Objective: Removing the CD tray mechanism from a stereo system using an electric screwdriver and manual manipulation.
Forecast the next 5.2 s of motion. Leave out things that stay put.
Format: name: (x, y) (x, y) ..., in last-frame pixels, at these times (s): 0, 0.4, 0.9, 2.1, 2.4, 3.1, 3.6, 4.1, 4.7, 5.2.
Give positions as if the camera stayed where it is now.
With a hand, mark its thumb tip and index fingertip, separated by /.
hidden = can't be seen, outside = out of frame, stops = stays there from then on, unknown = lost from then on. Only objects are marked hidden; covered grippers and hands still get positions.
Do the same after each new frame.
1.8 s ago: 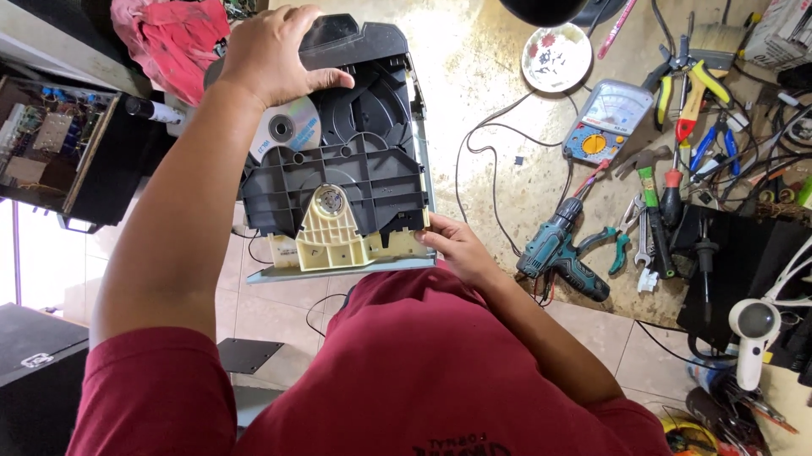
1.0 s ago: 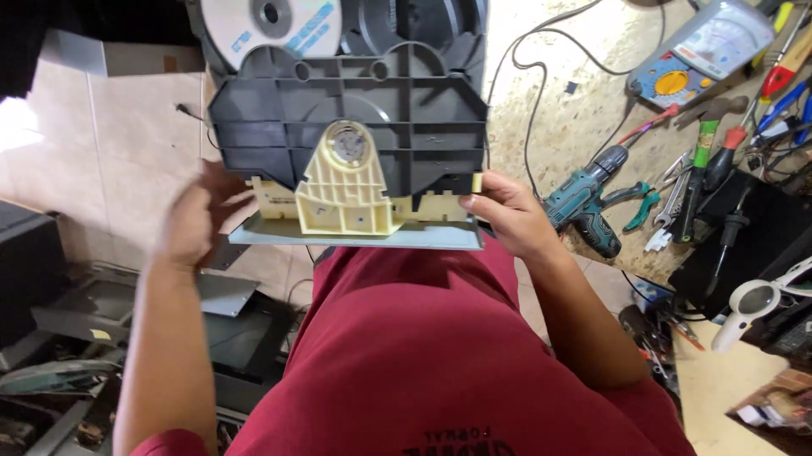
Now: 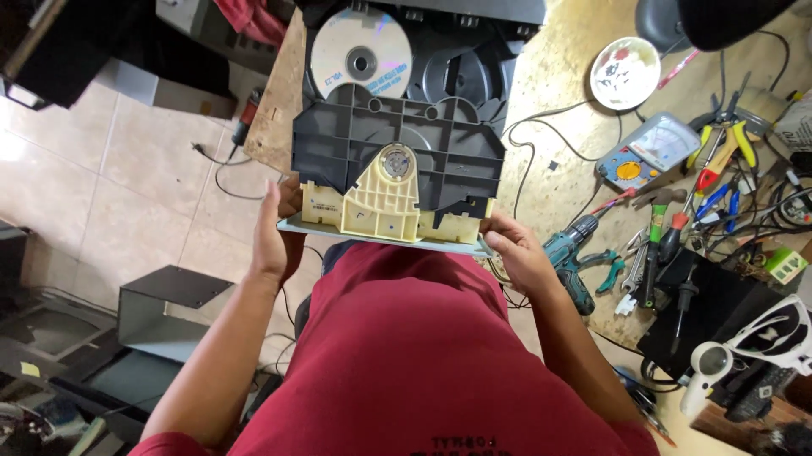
open stereo unit with CD tray mechanism: (402, 124) (400, 121) (374, 119) (304, 106) (294, 102) (286, 99) (273, 94) (270, 81) (269, 77) (263, 78)
left hand: (268, 186)/(311, 173) (293, 205)/(292, 194) (242, 178)/(240, 173) (148, 129)/(163, 131) (119, 104)/(147, 128) (119, 97)/(146, 126) (112, 94)/(144, 117) (112, 95)/(152, 110) (105, 97)/(173, 102) (100, 94)/(169, 102)
right hand: (486, 234)/(480, 225) (475, 250)/(469, 224) (419, 273)/(419, 248) (265, 246)/(297, 232) (242, 242)/(288, 225) (245, 231)/(272, 223) (237, 225)/(250, 216) (232, 219)/(245, 215) (240, 217)/(250, 207) (238, 216)/(250, 205)

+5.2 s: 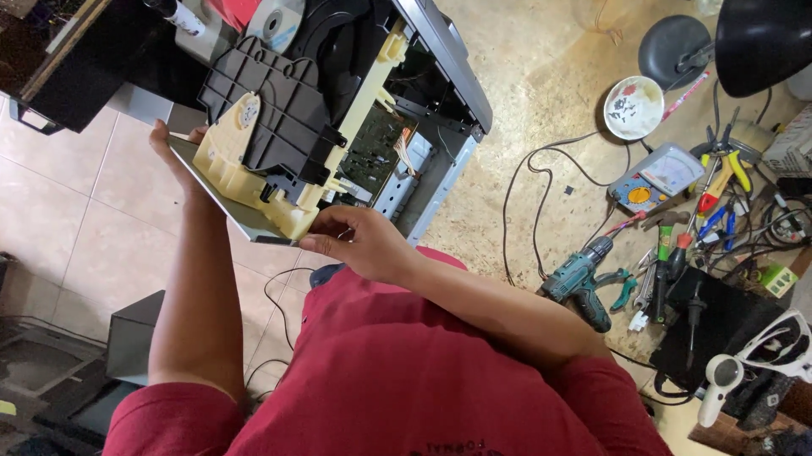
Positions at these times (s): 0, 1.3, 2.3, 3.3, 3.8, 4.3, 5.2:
open stereo unit with CD tray mechanism: (317, 109) (325, 116) (358, 138) (378, 152) (372, 156) (375, 155) (351, 153)
teal cordless electric screwdriver: (577, 279) (577, 279) (573, 278) (602, 281) (552, 219) (544, 215) (541, 214)
left hand: (155, 122)/(215, 130) (159, 124)/(195, 144) (219, 170)/(255, 184) (274, 209)/(296, 194) (305, 217)/(302, 202) (313, 214)/(298, 200) (266, 212)/(260, 200)
right hand: (300, 241)/(305, 230) (469, 112)/(483, 67) (569, 312)/(598, 286) (590, 289)/(588, 279) (550, 220)/(529, 223) (543, 217)/(518, 218) (541, 217)/(515, 217)

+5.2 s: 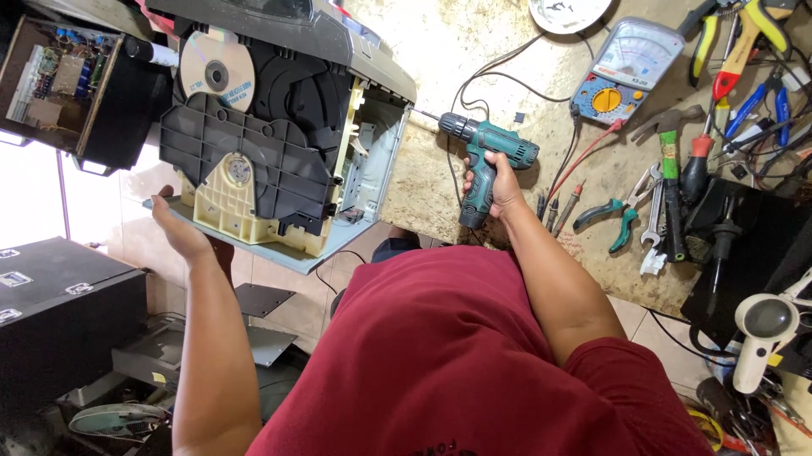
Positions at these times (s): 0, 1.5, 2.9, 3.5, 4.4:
teal cordless electric screwdriver: (491, 149) (487, 151) (494, 146) (503, 189) (477, 175)
left hand: (152, 203)/(169, 195) (150, 202)/(168, 193) (161, 219)/(203, 198) (425, 194)/(428, 195) (412, 146)/(415, 148)
right hand: (485, 153)/(463, 161) (482, 154)/(460, 160) (492, 151)/(475, 159) (509, 197)/(488, 202) (480, 186)/(458, 192)

